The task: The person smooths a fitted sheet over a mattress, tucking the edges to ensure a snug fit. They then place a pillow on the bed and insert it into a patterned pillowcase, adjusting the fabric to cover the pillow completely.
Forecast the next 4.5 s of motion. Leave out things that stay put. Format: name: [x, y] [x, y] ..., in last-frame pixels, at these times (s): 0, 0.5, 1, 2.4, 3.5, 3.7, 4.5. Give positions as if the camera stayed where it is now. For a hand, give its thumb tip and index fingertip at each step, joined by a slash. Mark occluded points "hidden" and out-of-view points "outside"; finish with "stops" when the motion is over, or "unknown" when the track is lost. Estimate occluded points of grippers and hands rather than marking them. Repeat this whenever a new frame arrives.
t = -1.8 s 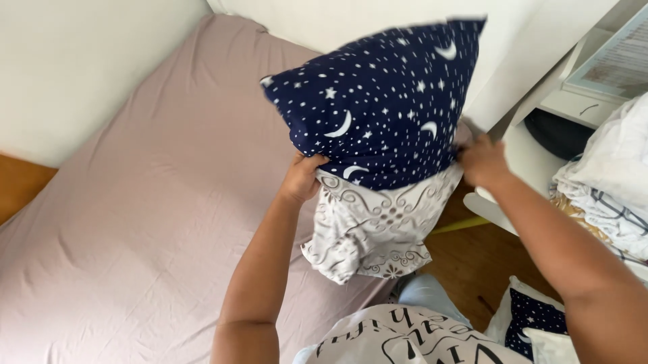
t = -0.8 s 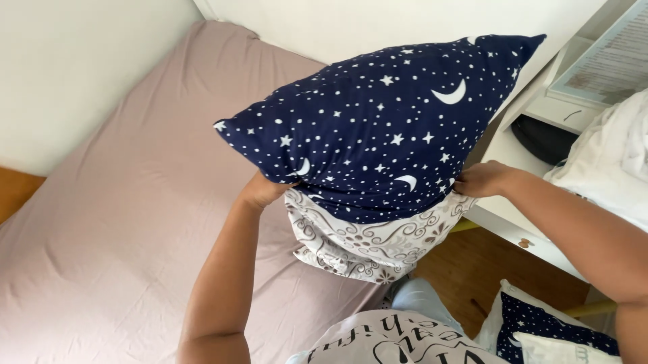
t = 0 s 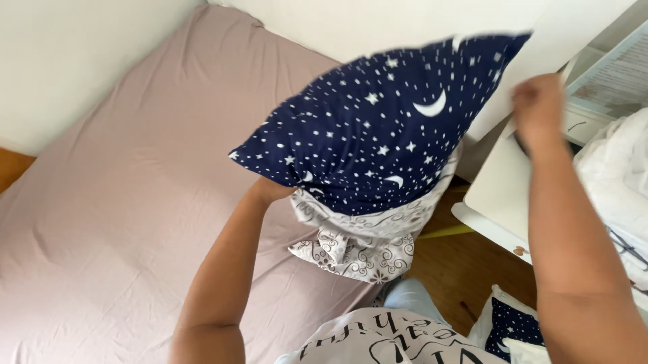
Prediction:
navy pillow with moons and stars: [370, 131] [351, 142] [357, 137] [361, 169] [387, 192] [377, 152] [383, 248]
white scroll-patterned pillowcase: [359, 241] [324, 236] [330, 242] [379, 237] [331, 246] [302, 91] [346, 150]
left hand: [310, 179]/[311, 157] [298, 163]/[300, 137] [268, 154]/[275, 118] [301, 181]/[302, 163] [309, 170]/[285, 140] [304, 128]/[257, 88] [329, 214]/[332, 202]
right hand: [520, 93]/[523, 88] [430, 202]/[428, 212] [426, 136]/[407, 140] [415, 151]/[407, 156] [446, 196]/[436, 187] [459, 144]/[449, 128] [431, 226]/[418, 213]

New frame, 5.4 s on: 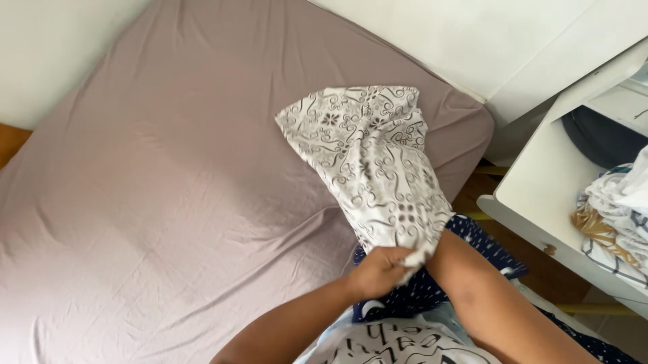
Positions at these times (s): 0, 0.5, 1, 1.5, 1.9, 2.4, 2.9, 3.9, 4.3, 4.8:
navy pillow with moons and stars: [415, 265] [419, 248] [421, 259] [407, 259] [402, 266] [434, 220] [421, 233] [453, 166] [407, 220] [412, 225]
white scroll-patterned pillowcase: [370, 162] [365, 142] [371, 156] [367, 151] [359, 167] [356, 138] [364, 150] [366, 98] [376, 146] [380, 142]
left hand: [410, 269]/[423, 262] [359, 172]/[364, 172] [399, 221]/[395, 197] [411, 208]/[404, 200] [437, 219]/[436, 222] [381, 159]/[389, 166] [413, 185]/[417, 165] [369, 164]/[366, 148] [347, 224]/[341, 201] [347, 195]/[346, 182]
right hand: [362, 204]/[366, 180] [411, 239]/[408, 221] [440, 228]/[447, 217] [412, 263]/[407, 213] [389, 241]/[386, 215] [410, 237]/[393, 202] [443, 213]/[471, 180] [462, 119]/[449, 80] [372, 249]/[361, 208] [419, 230]/[436, 190]

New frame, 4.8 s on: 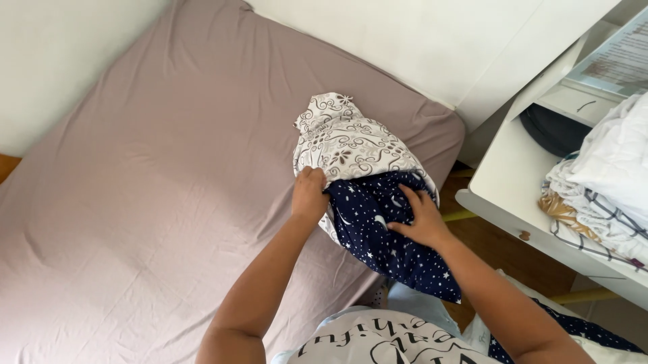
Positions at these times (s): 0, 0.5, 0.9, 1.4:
navy pillow with moons and stars: [383, 217] [372, 202] [362, 224] [353, 199]
white scroll-patterned pillowcase: [349, 144] [341, 127] [341, 150] [339, 130]
left hand: [323, 193]/[321, 181] [323, 162]/[318, 144] [377, 176]/[376, 164] [305, 132]/[312, 134]
right hand: [390, 223]/[403, 185] [397, 180]/[381, 153] [358, 204]/[345, 180] [385, 198]/[386, 181]

